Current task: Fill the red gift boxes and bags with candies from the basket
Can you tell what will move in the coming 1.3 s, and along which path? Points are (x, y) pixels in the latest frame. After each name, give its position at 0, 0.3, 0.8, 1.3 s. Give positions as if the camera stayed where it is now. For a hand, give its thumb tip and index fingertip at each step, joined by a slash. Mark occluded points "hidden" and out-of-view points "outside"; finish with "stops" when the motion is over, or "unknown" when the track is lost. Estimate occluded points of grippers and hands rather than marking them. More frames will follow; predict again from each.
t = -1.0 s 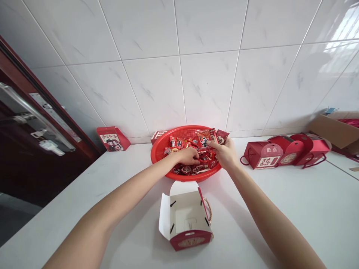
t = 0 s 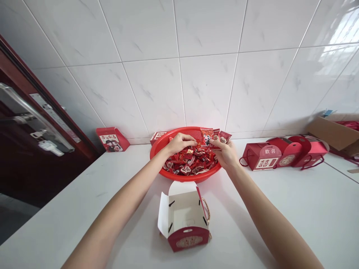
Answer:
bunch of red wrapped candies: (214, 137) (211, 138) (193, 151) (183, 202)
left hand: (199, 144)/(197, 146) (198, 146)/(196, 147) (182, 178)/(185, 166) (162, 183)/(164, 188)
right hand: (209, 139)/(213, 136) (207, 141)/(211, 137) (190, 152)/(192, 143) (192, 197)/(179, 201)

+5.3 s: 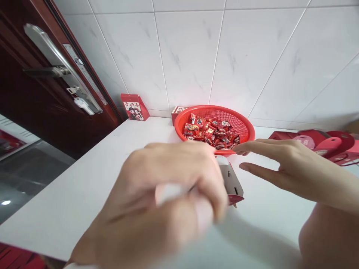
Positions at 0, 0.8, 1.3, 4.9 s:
red gift box with rope handles: (230, 183) (223, 187) (226, 191) (245, 196)
left hand: (193, 173)/(184, 205) (195, 184)/(206, 177) (224, 182)/(223, 165) unknown
right hand: (244, 161)/(233, 157) (246, 168)/(257, 173) (230, 177)/(236, 182) (234, 182)/(231, 163)

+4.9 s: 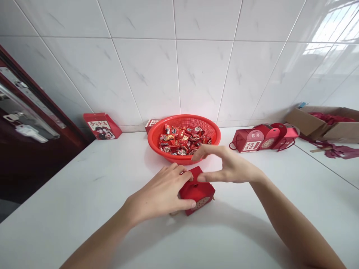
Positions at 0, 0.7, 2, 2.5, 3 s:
red gift box with rope handles: (197, 192) (213, 187) (258, 163) (307, 155) (309, 155)
right hand: (196, 183)/(195, 166) (216, 199)/(209, 172) (260, 164)/(260, 153) (311, 149)/(314, 145) (316, 148)/(320, 143)

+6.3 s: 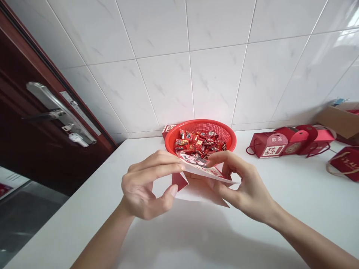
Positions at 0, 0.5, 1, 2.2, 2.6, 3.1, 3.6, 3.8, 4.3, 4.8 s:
left hand: (174, 181)/(190, 169) (186, 174)/(181, 157) (180, 174)/(193, 164) (194, 138)/(197, 140) (214, 138)/(212, 135) (206, 137)/(201, 136) (207, 138)/(202, 139) (207, 142)/(208, 136) (212, 138)/(210, 137) (208, 138)/(206, 134)
right hand: (214, 179)/(210, 166) (221, 185)/(208, 171) (224, 170)/(212, 162) (232, 149)/(232, 159) (228, 150)/(226, 159) (226, 152)/(226, 161) stops

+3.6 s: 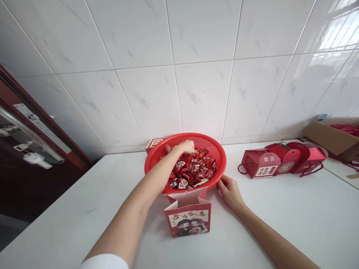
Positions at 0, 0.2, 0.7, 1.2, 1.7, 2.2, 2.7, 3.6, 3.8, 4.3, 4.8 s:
bunch of red and yellow wrapped candies: hidden hidden hidden hidden hidden hidden hidden (192, 146) (198, 148) (198, 149) (203, 147)
left hand: (198, 155)/(192, 155) (197, 160)/(198, 152) (203, 155)/(201, 153) (198, 156)/(196, 151) (201, 148)/(201, 149) (191, 154)/(194, 151) (194, 155)/(184, 159) (190, 149)/(189, 147) (192, 156)/(193, 148) (184, 147)/(186, 140) (187, 144)/(185, 146)
right hand: (216, 177)/(217, 186) (216, 177)/(216, 186) (216, 178)/(216, 186) (217, 178)/(217, 187) (216, 177)/(217, 186) (216, 177)/(216, 186) (216, 178)/(216, 186) (226, 149)/(223, 155) (200, 145)/(201, 145) (196, 152)/(203, 147) (200, 148)/(203, 146)

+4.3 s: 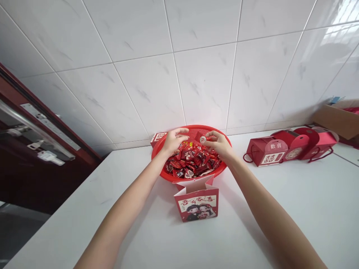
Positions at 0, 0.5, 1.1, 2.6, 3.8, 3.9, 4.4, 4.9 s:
left hand: (188, 138)/(189, 132) (191, 137)/(188, 138) (195, 145)/(191, 143) (202, 132)/(198, 134) (183, 151)/(185, 150) (185, 152)/(186, 151) (188, 139)/(192, 141) (190, 152)/(192, 148)
right hand: (200, 142)/(207, 138) (204, 138)/(207, 136) (205, 137)/(207, 136) (201, 137)/(204, 136) (204, 136)/(208, 137) stops

